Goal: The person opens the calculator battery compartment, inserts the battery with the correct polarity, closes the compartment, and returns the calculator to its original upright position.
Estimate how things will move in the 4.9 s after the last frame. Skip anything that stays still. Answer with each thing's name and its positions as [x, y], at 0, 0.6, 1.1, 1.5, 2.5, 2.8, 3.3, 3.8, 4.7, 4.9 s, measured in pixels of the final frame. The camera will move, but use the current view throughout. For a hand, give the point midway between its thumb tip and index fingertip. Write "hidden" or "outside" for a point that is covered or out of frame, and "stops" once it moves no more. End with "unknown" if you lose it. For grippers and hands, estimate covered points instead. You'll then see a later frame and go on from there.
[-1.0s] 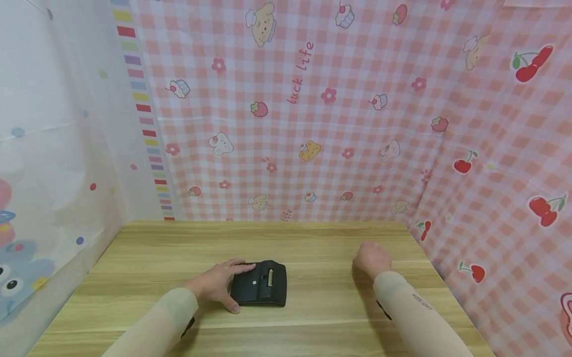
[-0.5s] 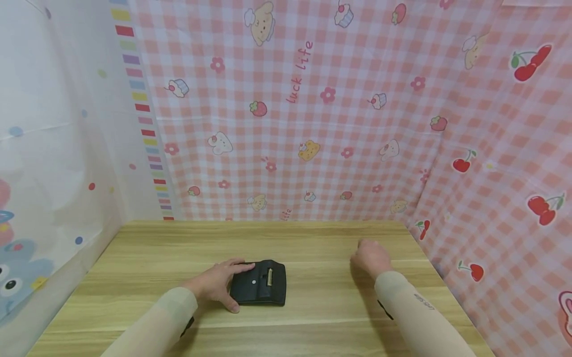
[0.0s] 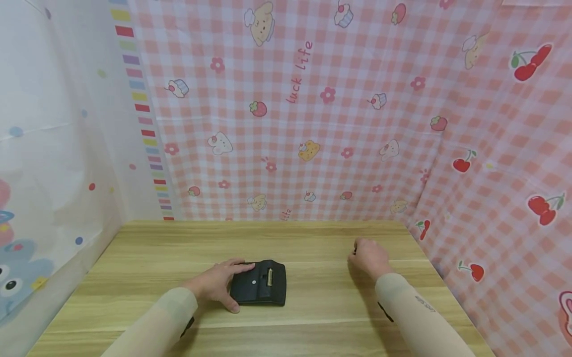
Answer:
small black battery cover: [355, 250] [355, 250] [353, 251] [346, 249] [319, 250] [311, 254] [302, 260] [291, 267] [282, 274] [277, 276]
right hand: [349, 251] [349, 248] [346, 247] [337, 247] [314, 250] [307, 253] [299, 259] [288, 266] [278, 274] [274, 275]

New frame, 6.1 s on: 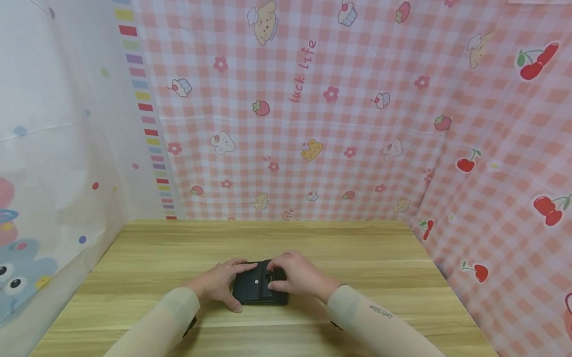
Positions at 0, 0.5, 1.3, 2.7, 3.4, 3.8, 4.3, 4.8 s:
right hand: [268, 273] [270, 272] [267, 275] [266, 277] [269, 273] [276, 267] stops

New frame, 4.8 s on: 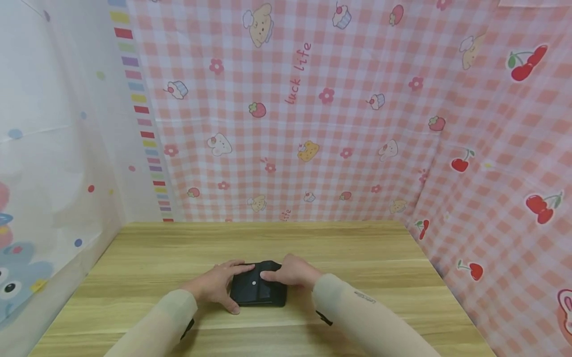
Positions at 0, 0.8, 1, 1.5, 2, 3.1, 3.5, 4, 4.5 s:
right hand: [274, 266] [274, 266] [274, 266] [273, 267] [274, 266] [273, 267] [274, 266] [275, 270] [274, 279]

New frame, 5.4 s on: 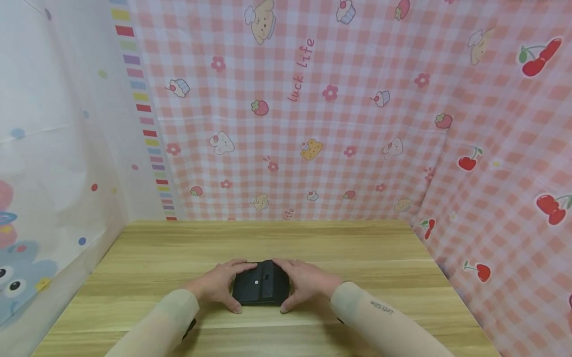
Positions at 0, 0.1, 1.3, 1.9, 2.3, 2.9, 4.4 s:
black desktop calculator: [262, 283] [262, 283] [262, 282] [264, 281] [266, 280] [272, 277] [279, 268]
right hand: [275, 279] [275, 278] [275, 277] [278, 275] [280, 273] [289, 272] [295, 267]

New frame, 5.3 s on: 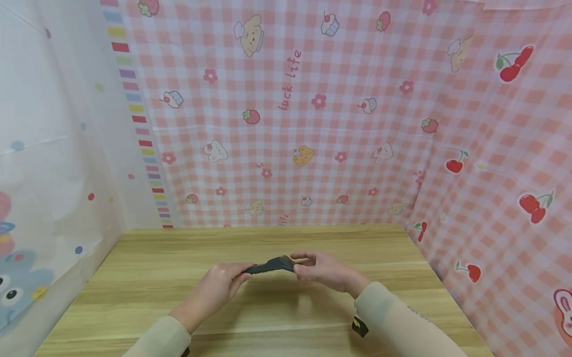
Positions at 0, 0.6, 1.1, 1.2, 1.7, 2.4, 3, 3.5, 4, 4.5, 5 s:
black desktop calculator: [272, 266] [271, 263] [272, 265] [273, 266] [277, 268] [283, 271] [283, 270] [280, 268] [274, 262] stops
left hand: [253, 266] [252, 264] [251, 263] [251, 264] [256, 272] [267, 281] [267, 280] [263, 278] [259, 274] [258, 272] [257, 268]
right hand: [290, 258] [295, 255] [296, 255] [297, 255] [300, 249] [299, 244] [297, 243] [294, 249] [290, 263] [292, 267] [294, 269]

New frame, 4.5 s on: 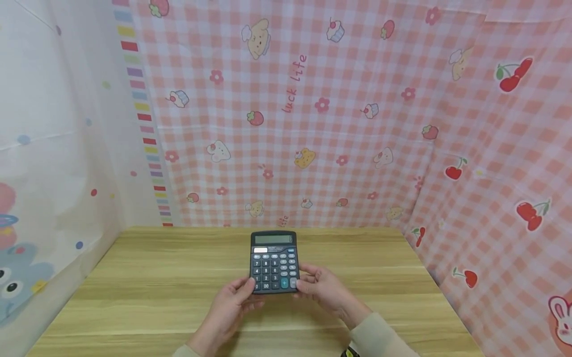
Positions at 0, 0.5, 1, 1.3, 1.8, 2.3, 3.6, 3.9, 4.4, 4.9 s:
black desktop calculator: [274, 262] [277, 263] [278, 265] [277, 265] [278, 264] [277, 263] [280, 241] [281, 245] stops
left hand: [257, 272] [257, 268] [257, 270] [257, 271] [258, 270] [256, 267] [263, 243] [264, 246] [263, 254] [265, 252]
right hand: [291, 268] [293, 270] [297, 267] [297, 266] [296, 268] [296, 266] [296, 241] [296, 246] [295, 252] [294, 252]

